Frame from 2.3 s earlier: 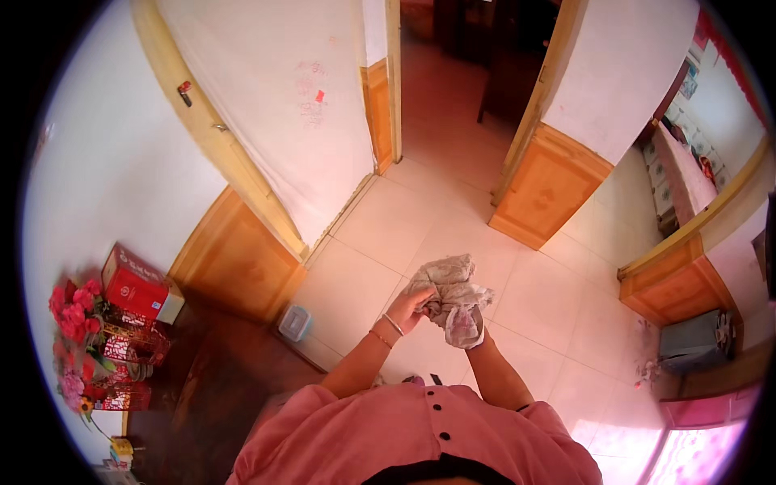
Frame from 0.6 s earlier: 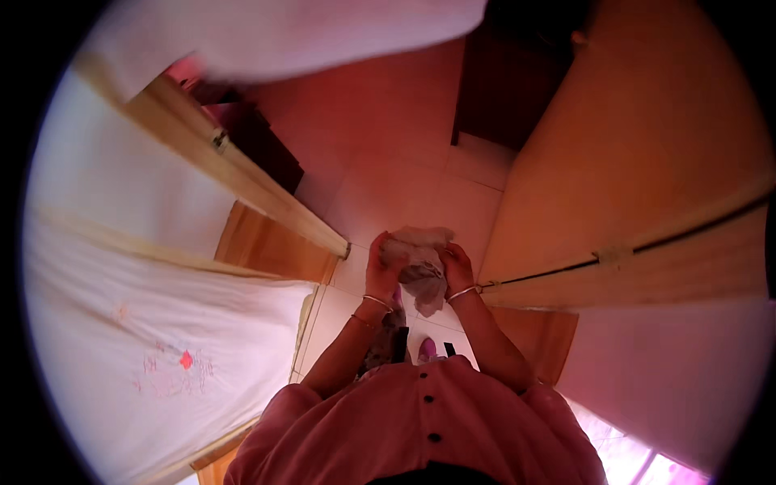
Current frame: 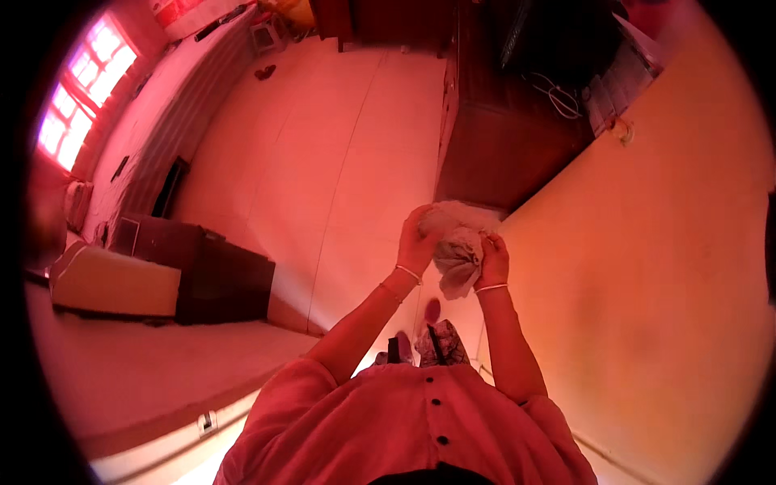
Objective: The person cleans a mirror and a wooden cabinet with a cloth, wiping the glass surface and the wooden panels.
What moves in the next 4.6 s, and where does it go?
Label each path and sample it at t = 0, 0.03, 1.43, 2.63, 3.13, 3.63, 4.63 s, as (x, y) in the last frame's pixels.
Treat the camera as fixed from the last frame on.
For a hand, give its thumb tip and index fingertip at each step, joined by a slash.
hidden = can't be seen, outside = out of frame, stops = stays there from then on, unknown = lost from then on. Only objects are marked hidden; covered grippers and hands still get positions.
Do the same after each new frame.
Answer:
grey cleaning cloth: (458, 242) (460, 231) (483, 66) (483, 17) (484, 19) (490, 73) (587, 137)
left hand: (438, 231)/(431, 207) (441, 223)/(434, 200) (472, 72)/(468, 60) (478, 18)/(477, 15) (475, 23)/(473, 14) (459, 70)/(478, 60) (575, 140)/(586, 124)
right hand: (478, 234)/(479, 230) (481, 226)/(482, 223) (473, 64)/(480, 56) (473, 16)/(480, 10) (467, 23)/(478, 21) (466, 77)/(485, 74) (571, 135)/(585, 136)

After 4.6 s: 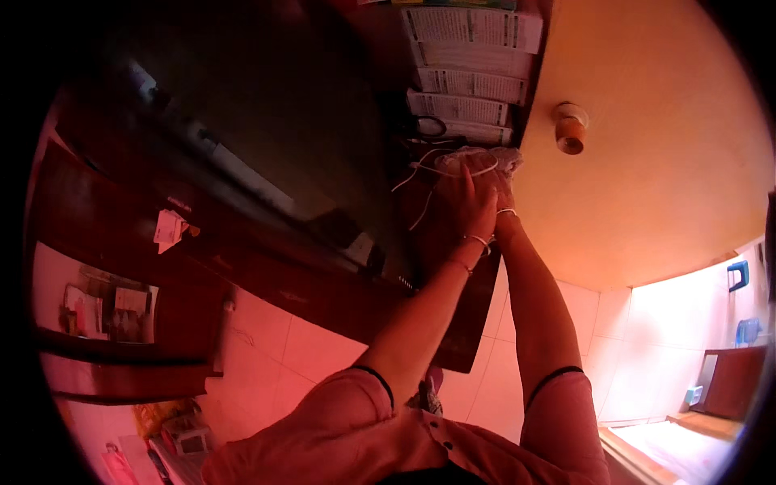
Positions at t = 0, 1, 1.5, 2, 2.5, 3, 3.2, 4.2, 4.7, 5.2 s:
grey cleaning cloth: (480, 164) (405, 312) (291, 256) (258, 246) (206, 253) (163, 275) (143, 286) (81, 248) (58, 237) (59, 235)
left hand: (493, 187)/(466, 159) (412, 366)/(394, 336) (297, 293)/(268, 274) (263, 282)/(246, 266) (214, 269)/(208, 261) (161, 277)/(167, 274) (140, 286)/(142, 286) (89, 254)/(79, 253) (64, 238)/(55, 240) (58, 240)/(50, 242)
right hand: (465, 182)/(466, 160) (406, 329)/(407, 301) (313, 266)/(296, 250) (274, 263)/(259, 248) (207, 268)/(196, 259) (162, 278)/(161, 266) (146, 284)/(143, 275) (88, 257)/(81, 252) (62, 243)/(56, 243) (61, 240)/(55, 241)

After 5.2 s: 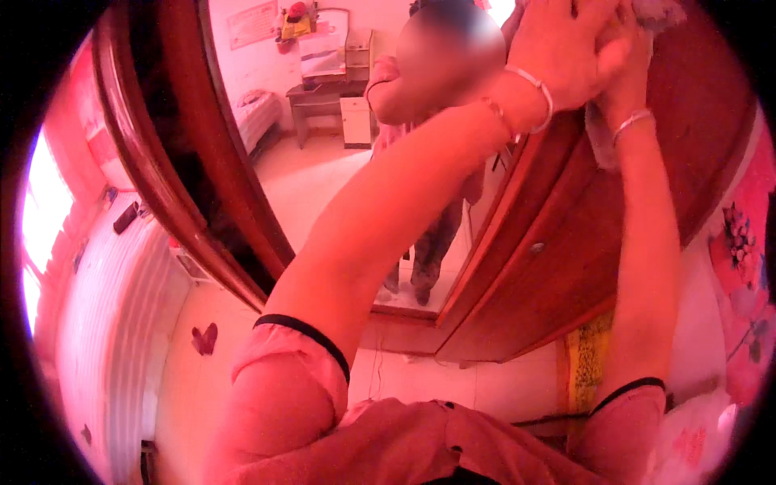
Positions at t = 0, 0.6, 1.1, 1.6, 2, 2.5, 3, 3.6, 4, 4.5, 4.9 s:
grey cleaning cloth: (621, 42) (595, 71) (613, 33) (439, 123) (352, 50) (304, 206) (374, 190) (406, 243) (408, 283) (308, 228) (334, 287)
left hand: (618, 40)/outside (591, 134)/(590, 67) (589, 80)/(591, 29) (436, 199)/(431, 154) outside (309, 243)/(291, 216) (374, 246)/(364, 211) (393, 278)/(394, 254) (399, 296)/(398, 272) (296, 247)/(301, 233) (327, 288)/(334, 281)
right hand: (569, 34)/outside (553, 89)/(547, 46) (571, 72)/(565, 36) (424, 135)/(421, 112) outside (296, 233)/(298, 226) (366, 217)/(362, 208) (395, 255)/(390, 240) (402, 296)/(395, 285) (311, 255)/(302, 243) (340, 301)/(338, 295)

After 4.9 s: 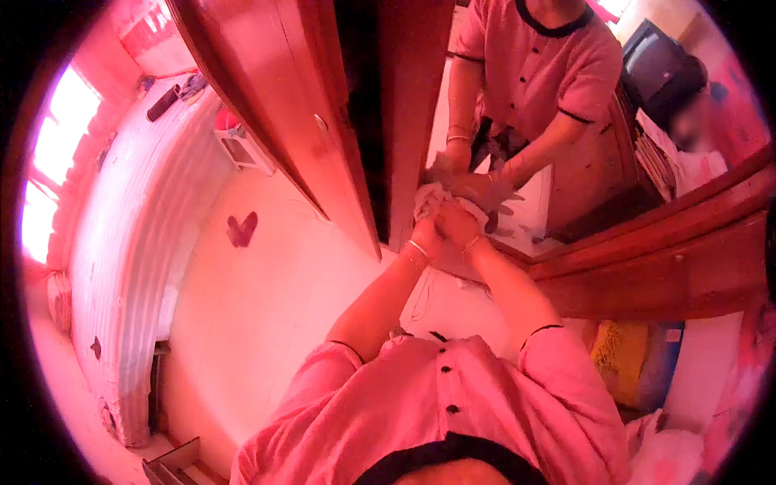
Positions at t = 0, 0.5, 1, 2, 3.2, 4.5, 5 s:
grey cleaning cloth: (444, 206) (487, 166) (449, 223) (446, 198) (451, 209) (468, 213) (637, 73)
left hand: (444, 207)/(450, 201) (470, 175)/(477, 165) (447, 211)/(456, 209) (446, 185)/(449, 178) (450, 191)/(450, 186) (449, 213)/(452, 199) outside
right hand: (441, 221)/(439, 214) (480, 194)/(470, 181) (453, 225)/(453, 219) (459, 177)/(450, 176) (449, 185)/(435, 188) (460, 217)/(455, 199) outside

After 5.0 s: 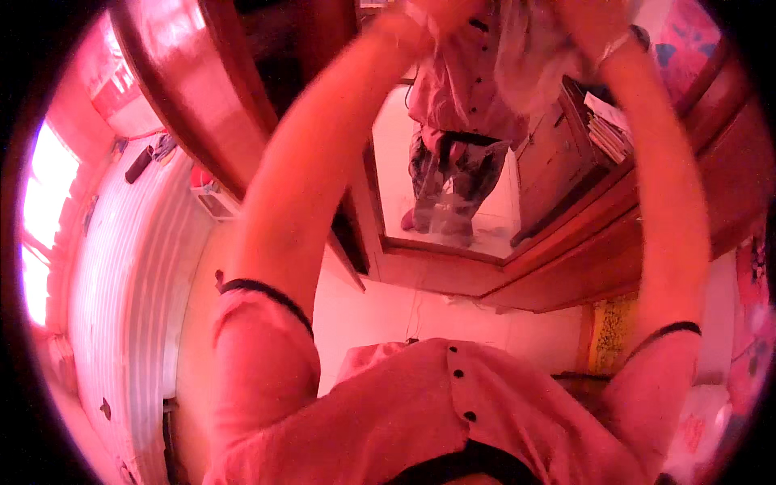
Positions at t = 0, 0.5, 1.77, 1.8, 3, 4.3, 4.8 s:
grey cleaning cloth: (531, 55) (546, 67) (612, 153) (596, 155) (492, 267) (386, 182) (373, 168)
wooden wardrobe door: (200, 97) (200, 97) (200, 97) (200, 97) (200, 97) (200, 97) (244, 166)
left hand: outside outside (604, 140)/(618, 129) (588, 163)/(600, 152) (480, 264)/(484, 261) (377, 213)/(372, 188) (308, 181)/(272, 156)
right hand: outside outside (624, 135)/(621, 118) (606, 158)/(603, 141) (484, 269)/(484, 264) (393, 187)/(400, 174) (392, 149)/(401, 136)

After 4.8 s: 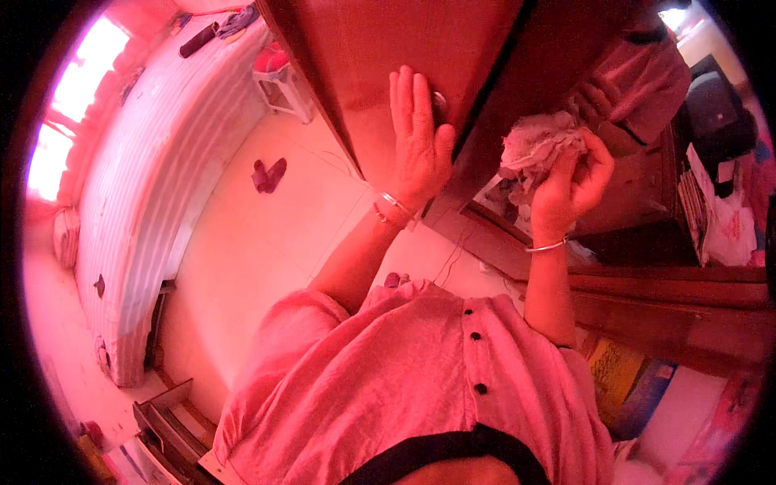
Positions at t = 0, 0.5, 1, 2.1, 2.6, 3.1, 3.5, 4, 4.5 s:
grey cleaning cloth: (540, 148) (543, 129) (539, 141) (480, 111) outside hidden outside hidden hidden
wooden wardrobe door: (382, 73) (395, 11) (355, 97) outside stops
left hand: (452, 122)/(417, 73) (482, 102)/(449, 57) (449, 111)/(446, 62) (465, 163)/(450, 119) unknown
right hand: (573, 143)/(583, 132) (574, 128)/(583, 120) (579, 115)/(587, 105) (471, 153)/(443, 131) unknown

